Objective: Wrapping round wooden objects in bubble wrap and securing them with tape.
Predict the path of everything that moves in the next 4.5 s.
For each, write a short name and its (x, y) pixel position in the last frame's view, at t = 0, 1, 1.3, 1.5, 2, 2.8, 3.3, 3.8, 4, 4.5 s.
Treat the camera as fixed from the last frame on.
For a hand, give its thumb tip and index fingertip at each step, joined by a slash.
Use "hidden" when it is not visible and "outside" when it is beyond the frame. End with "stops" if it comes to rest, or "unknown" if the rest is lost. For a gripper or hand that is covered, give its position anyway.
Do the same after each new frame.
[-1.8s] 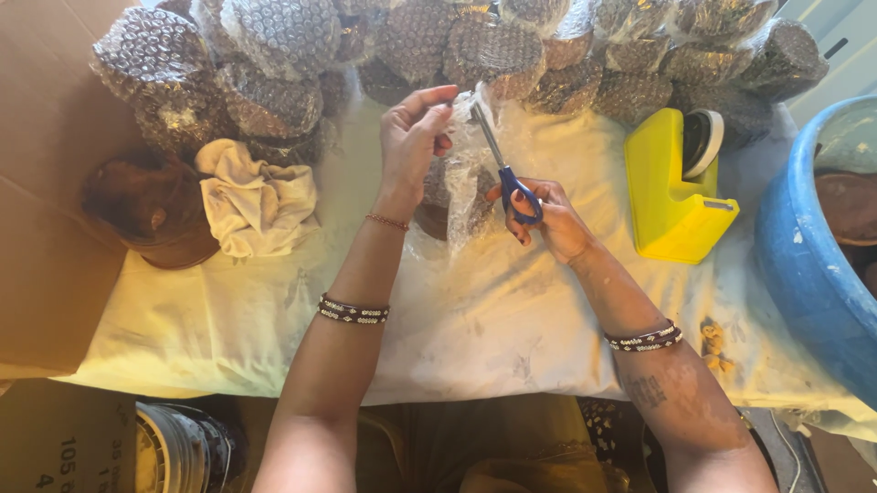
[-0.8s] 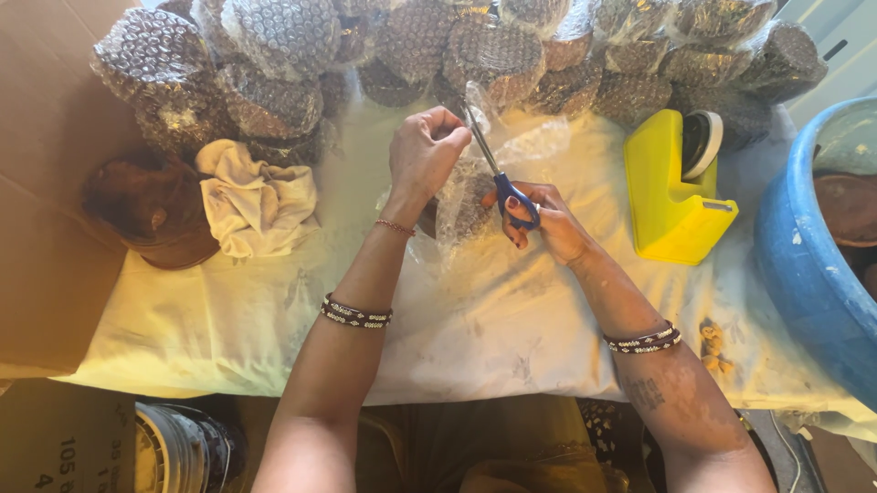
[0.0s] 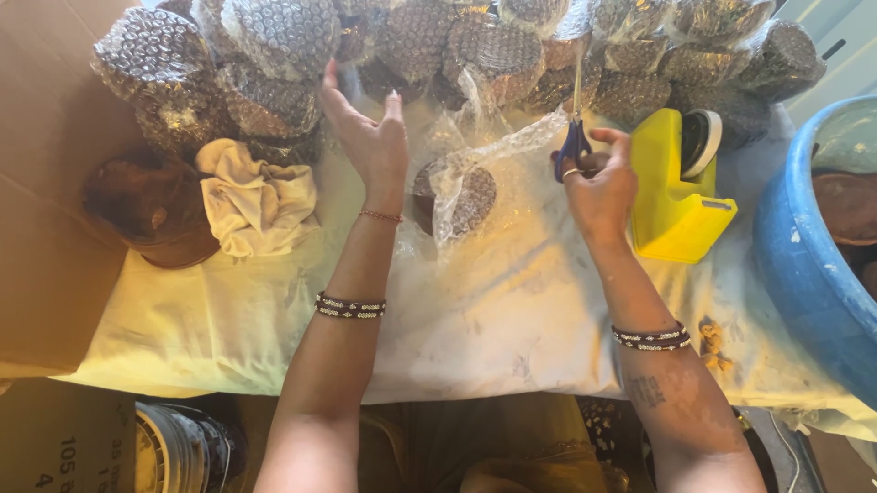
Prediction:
blue-handled scissors: (575, 123) (582, 167) stops
clear bubble wrap sheet: (463, 173) (462, 171) (449, 172) (446, 176) (452, 178) (468, 176) (461, 194) stops
left hand: (394, 93)/(333, 57) (443, 112)/(452, 109) (409, 184)/(424, 148) (406, 225)/(427, 169) (379, 128)/(388, 126) (509, 265)/(521, 235) (530, 339)/(546, 309) (535, 346)/(558, 311) (532, 347)/(556, 319) (521, 356)/(557, 321)
right hand: (560, 160)/(587, 135) (546, 165)/(554, 168) (493, 185)/(502, 174) (462, 217)/(468, 177) (516, 199)/(513, 183) (583, 154)/(580, 127) (513, 185)/(532, 141) (467, 243)/(455, 189) (483, 243)/(466, 190) (467, 239)/(460, 191)

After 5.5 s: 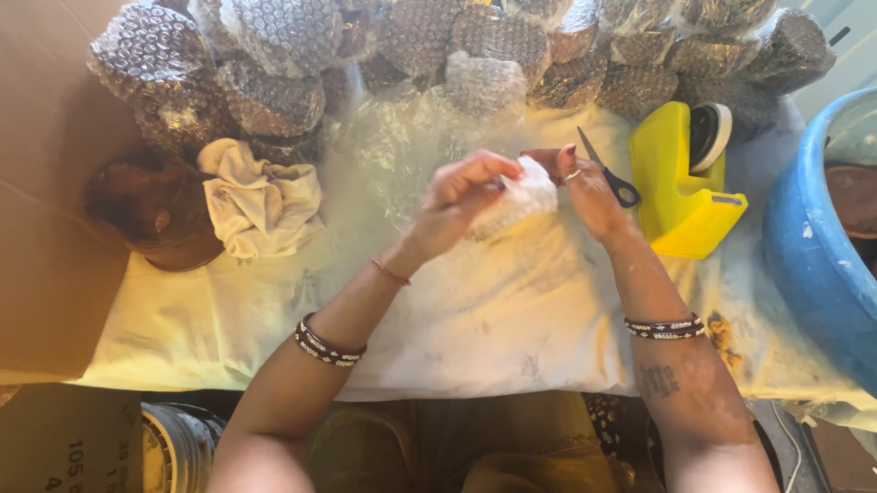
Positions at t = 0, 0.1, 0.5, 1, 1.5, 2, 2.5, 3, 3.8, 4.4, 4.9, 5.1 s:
clear bubble wrap sheet: (477, 173) (480, 176) (481, 179) (491, 176) (488, 181) (491, 187) (503, 183) (501, 168) (485, 167) (465, 171) (474, 177) (482, 185)
left hand: (508, 201)/(521, 188) (487, 178)/(499, 168) (498, 199)/(508, 203) (518, 263)/(507, 256) (533, 261)/(538, 195) (524, 246)/(524, 231) (526, 244)/(520, 199) (452, 147)/(461, 141) (489, 181)/(475, 169) (420, 131)/(419, 139) (467, 165)/(457, 148) (483, 182)/(486, 174)
right hand: (560, 152)/(526, 159) (553, 158)/(528, 164) (530, 217)/(521, 195) (561, 159)/(561, 157) (556, 174)/(546, 173) (574, 209)/(565, 202) (608, 131)/(618, 132) (598, 137)/(636, 108) (498, 186)/(505, 154) (487, 189)/(496, 150) (499, 188)/(518, 137) (507, 183)/(518, 156)

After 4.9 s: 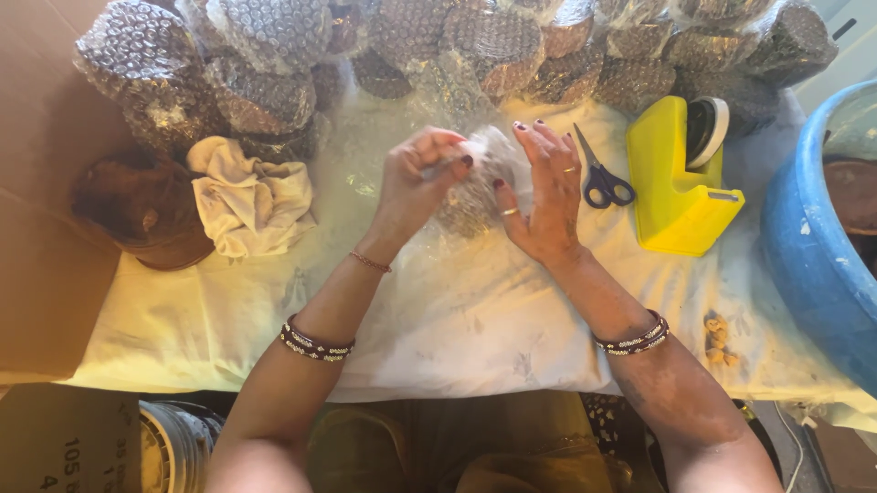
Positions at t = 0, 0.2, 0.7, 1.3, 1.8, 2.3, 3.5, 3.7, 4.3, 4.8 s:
clear bubble wrap sheet: (474, 171) (482, 179) (476, 175) (465, 166) (435, 170) (430, 169) (481, 157) (482, 156) (475, 154) (457, 155)
left hand: (466, 159)/(456, 142) (483, 176)/(486, 168) (454, 151)/(456, 145) (436, 134)/(440, 136) (351, 117)/(330, 98) (371, 160)/(342, 168) (475, 200)/(476, 187) (471, 210)/(474, 181) (469, 209)/(475, 177) (461, 218)/(472, 180)
right hand: (499, 182)/(518, 130) (507, 177)/(518, 150) (510, 166)/(522, 169) (494, 181)/(504, 173) (470, 206)/(462, 176) (470, 204)/(462, 171) (574, 136)/(571, 145) (595, 126)/(580, 150) (536, 138)/(522, 149) (488, 173)/(480, 158)

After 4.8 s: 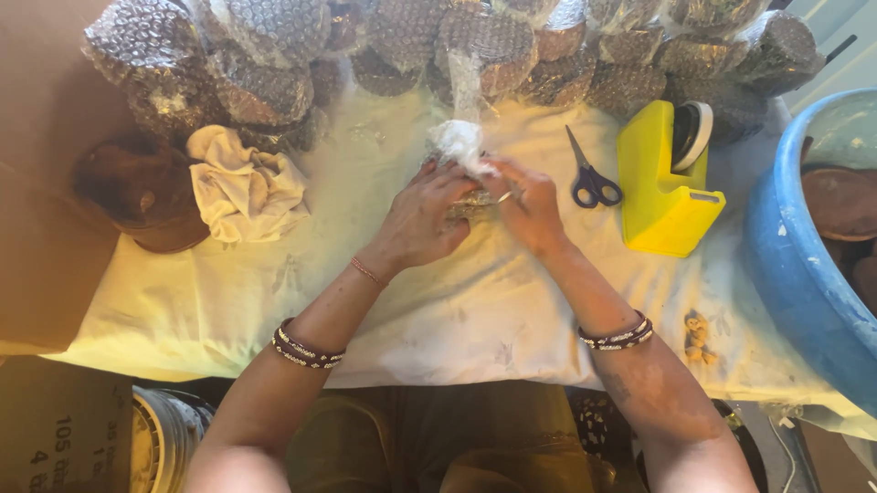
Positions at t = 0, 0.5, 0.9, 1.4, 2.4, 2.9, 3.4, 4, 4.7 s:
round brown wooden container: (455, 183) (455, 183) (455, 183) (455, 183) (455, 183) (455, 183) (465, 183) (481, 176) (477, 181)
clear bubble wrap sheet: (460, 159) (447, 177) (450, 176) (470, 167) (476, 174) (476, 175) (467, 179) (464, 183) (478, 159)
left hand: (463, 221)/(474, 184) (386, 239)/(396, 178) (427, 201)/(431, 203) (392, 200)/(381, 183) (446, 164)/(438, 139) (511, 281)/(508, 255) (502, 283)/(511, 280) (505, 294)/(513, 292) (467, 172)/(474, 163)
right hand: (490, 178)/(484, 163) (473, 186)/(467, 174) (469, 190)/(468, 179) (569, 147)/(565, 149) (525, 155)/(523, 174) (497, 179)/(496, 150) (474, 233)/(454, 184) (500, 226)/(477, 182) (559, 159)/(574, 148)

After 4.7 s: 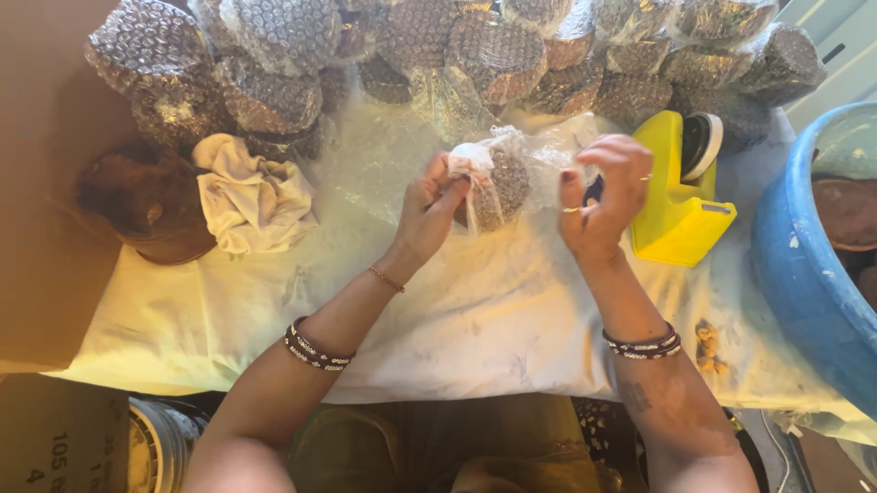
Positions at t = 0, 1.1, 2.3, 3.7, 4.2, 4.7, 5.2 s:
clear bubble wrap sheet: (480, 167) (444, 173) (473, 164) (479, 168) (468, 176) (477, 182) (473, 182)
left hand: (468, 180)/(476, 170) (365, 179)/(326, 177) (467, 141)/(475, 147) (494, 205)/(497, 195) (460, 116)/(459, 127) (484, 175)/(500, 165) (478, 201)/(486, 193)
right hand: (564, 168)/(578, 157) (470, 213)/(467, 177) (479, 215)/(479, 178) (511, 188)/(503, 169) (494, 201)/(484, 190) (495, 206)/(488, 190) (494, 202)/(497, 166)

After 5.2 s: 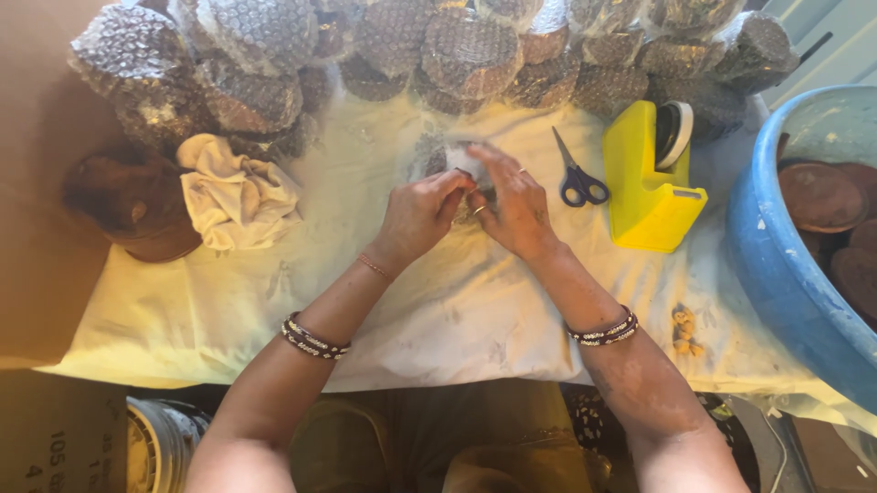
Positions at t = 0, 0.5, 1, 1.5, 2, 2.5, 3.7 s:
round brown wooden container: (455, 183) (455, 183) (455, 183) (455, 183) (455, 183) (472, 178) (485, 156)
clear bubble wrap sheet: (455, 173) (445, 183) (463, 180) (463, 184) (464, 182) (471, 177) (487, 157)
left hand: (461, 191)/(468, 183) (421, 217)/(410, 200) (465, 176)/(452, 166) (461, 179)/(448, 172) (457, 189)/(455, 173) (459, 190)/(437, 150) (483, 177)/(467, 114)
right hand: (477, 192)/(478, 156) (475, 192)/(464, 176) (483, 191)/(473, 179) (470, 188)/(482, 183) (477, 187)/(485, 187) (480, 188)/(503, 145) (480, 190)/(507, 134)

